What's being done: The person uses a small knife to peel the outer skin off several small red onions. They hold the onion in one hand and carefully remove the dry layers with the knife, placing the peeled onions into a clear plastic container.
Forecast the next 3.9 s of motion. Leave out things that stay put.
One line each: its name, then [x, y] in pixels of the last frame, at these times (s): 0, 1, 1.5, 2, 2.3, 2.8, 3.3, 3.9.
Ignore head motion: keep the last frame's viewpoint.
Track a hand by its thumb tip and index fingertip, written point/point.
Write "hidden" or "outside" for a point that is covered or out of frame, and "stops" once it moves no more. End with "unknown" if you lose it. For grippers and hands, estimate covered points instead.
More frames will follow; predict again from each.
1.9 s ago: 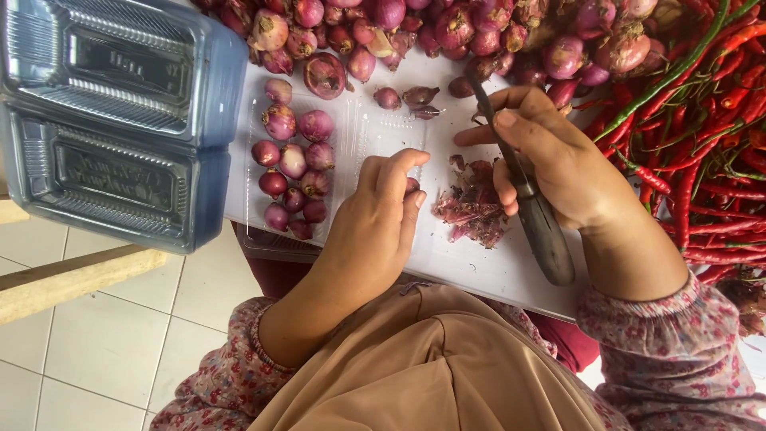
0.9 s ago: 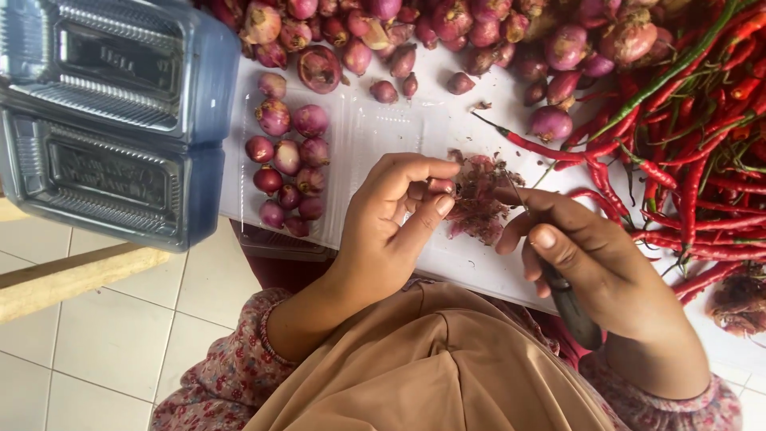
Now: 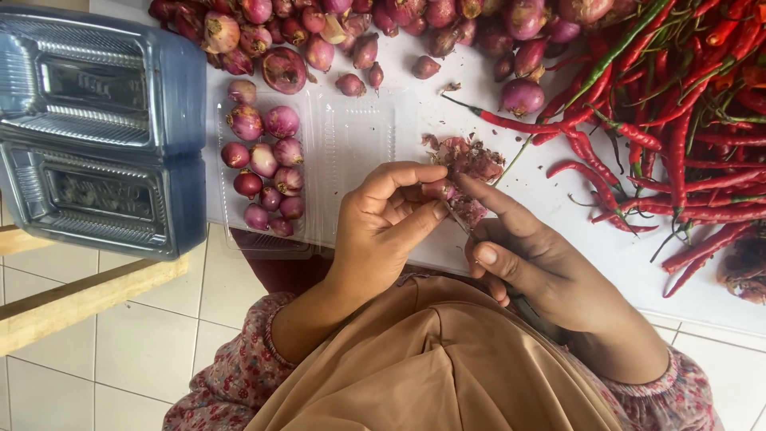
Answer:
small knife with dark handle: [498, 271] [516, 278] [513, 275] [495, 264] [503, 259] [501, 263] [514, 250] [506, 287]
small red onion: [438, 190] [443, 194] [452, 195] [442, 190] [439, 195] [442, 199] [441, 200] [446, 207]
left hand: [445, 207]/[441, 173] [445, 210]/[444, 180] [447, 212]/[452, 176] [440, 208]/[438, 176] [440, 215]/[441, 180] [443, 218]/[440, 181] [440, 218]/[440, 184] [440, 222]/[441, 195]
right hand: [484, 251]/[462, 179] [494, 230]/[468, 186] [492, 243]/[467, 180] [485, 251]/[472, 170] [471, 262]/[454, 199] [475, 264]/[458, 196] [496, 232]/[482, 174] [486, 251]/[459, 196]

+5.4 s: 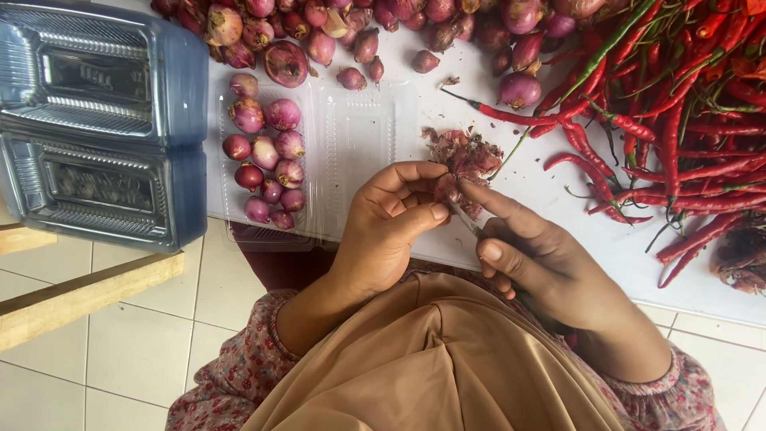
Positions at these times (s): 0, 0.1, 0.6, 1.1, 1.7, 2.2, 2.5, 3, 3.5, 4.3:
small knife with dark handle: [500, 257] [504, 246] [521, 252] [525, 264] [505, 256] [505, 277] [500, 254] [507, 271] [510, 280] [509, 280]
small red onion: [445, 188] [445, 188] [446, 197] [443, 196] [442, 199] stops
left hand: [444, 211]/[441, 172] [443, 208]/[440, 173] [441, 214]/[446, 182] [436, 213]/[445, 180] [443, 213]/[447, 182] [440, 210]/[445, 177] [438, 209]/[441, 177] [440, 218]/[442, 183] [457, 231]/[440, 190] [450, 223]/[435, 194]
right hand: [487, 249]/[466, 184] [480, 250]/[462, 188] [506, 228]/[490, 174] [509, 228]/[496, 184] [490, 257]/[463, 199] [491, 254]/[464, 199] [487, 248]/[460, 199] [493, 246]/[465, 196] [496, 259]/[466, 197] [487, 250]/[459, 189]

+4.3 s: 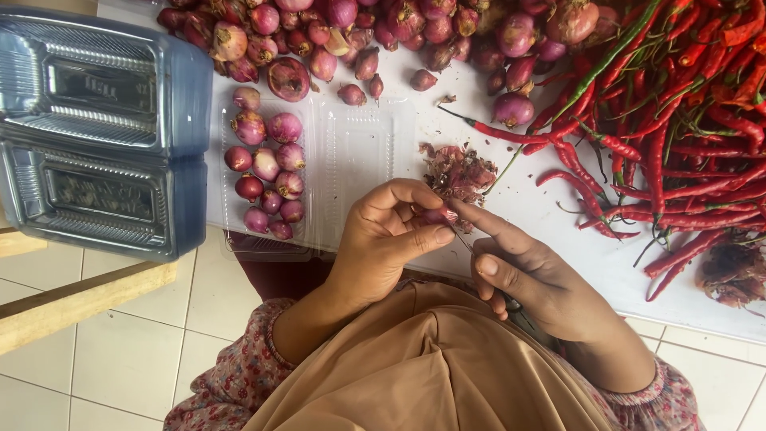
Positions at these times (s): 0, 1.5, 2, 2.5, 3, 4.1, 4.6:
small knife with dark handle: [504, 293] [504, 295] [497, 279] [519, 274] [500, 289] [502, 250] [517, 255]
small red onion: [437, 217] [436, 210] [441, 211] [436, 215] [451, 213] [448, 229] [446, 222]
left hand: [448, 237]/[433, 209] [441, 227]/[423, 184] [444, 228]/[426, 183] [444, 232]/[437, 202] [450, 240]/[446, 200] [461, 248]/[445, 222] [456, 242]/[457, 184]
right hand: [483, 263]/[456, 204] [484, 260]/[461, 201] [480, 260]/[465, 194] [507, 234]/[495, 195] [485, 265]/[464, 194] [477, 254]/[471, 211] [510, 221]/[502, 174]

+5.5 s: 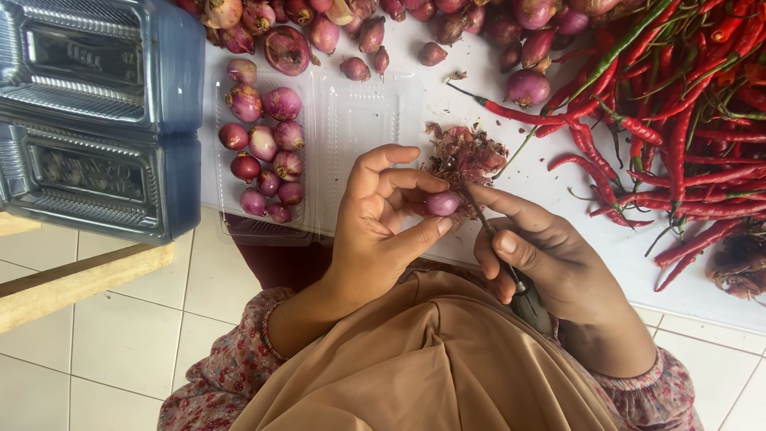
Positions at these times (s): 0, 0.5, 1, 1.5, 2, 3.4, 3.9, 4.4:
small knife with dark handle: [511, 273] [509, 274] [513, 273] [510, 272] [511, 266] [416, 258] [359, 260] [341, 255]
small red onion: [442, 204] [442, 207] [443, 204] [443, 205] [451, 209] [283, 218] [290, 215] [293, 213]
left hand: [447, 223]/[414, 157] [448, 225]/[409, 150] [440, 220]/[411, 152] [438, 216]/[416, 162] [443, 218]/[444, 201] [274, 229]/[271, 219] [253, 226]/[258, 203] [260, 232]/[255, 208]
right hand: [504, 241]/[474, 187] [501, 242]/[468, 192] [504, 243]/[469, 192] [503, 242]/[473, 191] [500, 230]/[483, 171] [397, 228]/[378, 186] [313, 255]/[286, 205] [291, 238]/[273, 201]

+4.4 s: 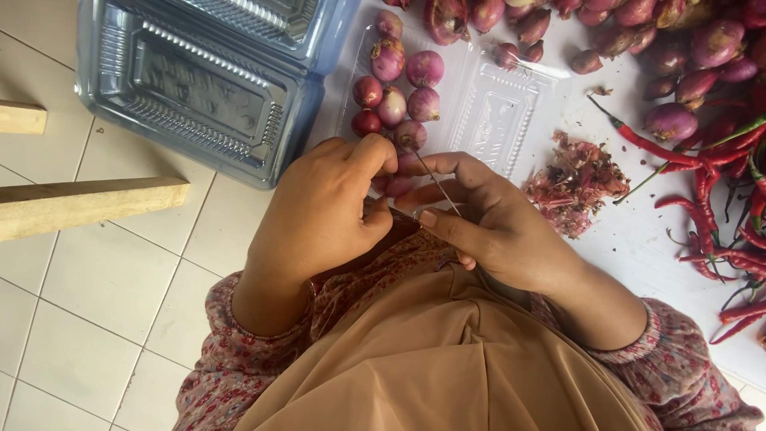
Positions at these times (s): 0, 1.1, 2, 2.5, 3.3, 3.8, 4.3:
small knife with dark handle: [476, 245] [558, 221] [618, 243] [658, 241] [667, 213] [654, 208] [649, 217]
left hand: [373, 201]/[382, 175] [406, 173]/[405, 169] [374, 100]/[395, 69] [430, 116]/[457, 93] [555, 233]/[545, 212] [550, 228]/[538, 204] [504, 235]/[502, 212]
right hand: [425, 216]/[408, 172] [529, 204]/[524, 170] [603, 222]/[598, 192] [648, 219]/[644, 185] [649, 198]/[687, 150] [634, 192]/[693, 143] [589, 227]/[589, 208]

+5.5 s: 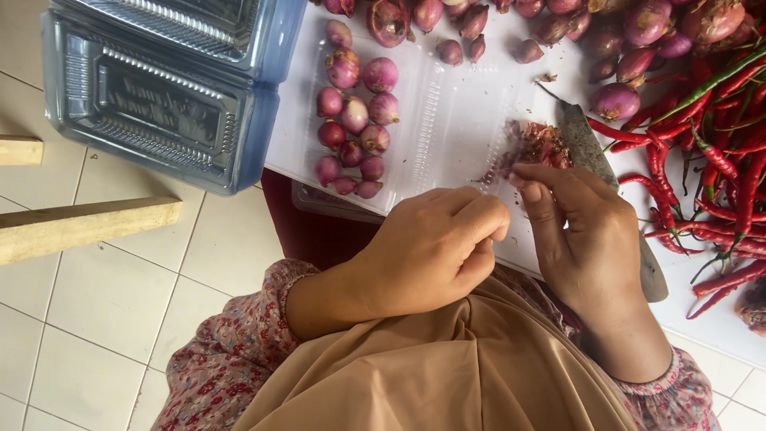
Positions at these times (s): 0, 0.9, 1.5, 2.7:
small red onion: [367, 189] [367, 189] [408, 219] hidden
clear plastic clamshell container of onions: [387, 126] [384, 133] [408, 149] outside
left hand: [475, 237]/[487, 234] [320, 221]/[302, 87] [360, 172]/[309, 87] outside
right hand: [529, 184]/[517, 171] [447, 182]/[432, 160] [443, 198]/[454, 137] outside

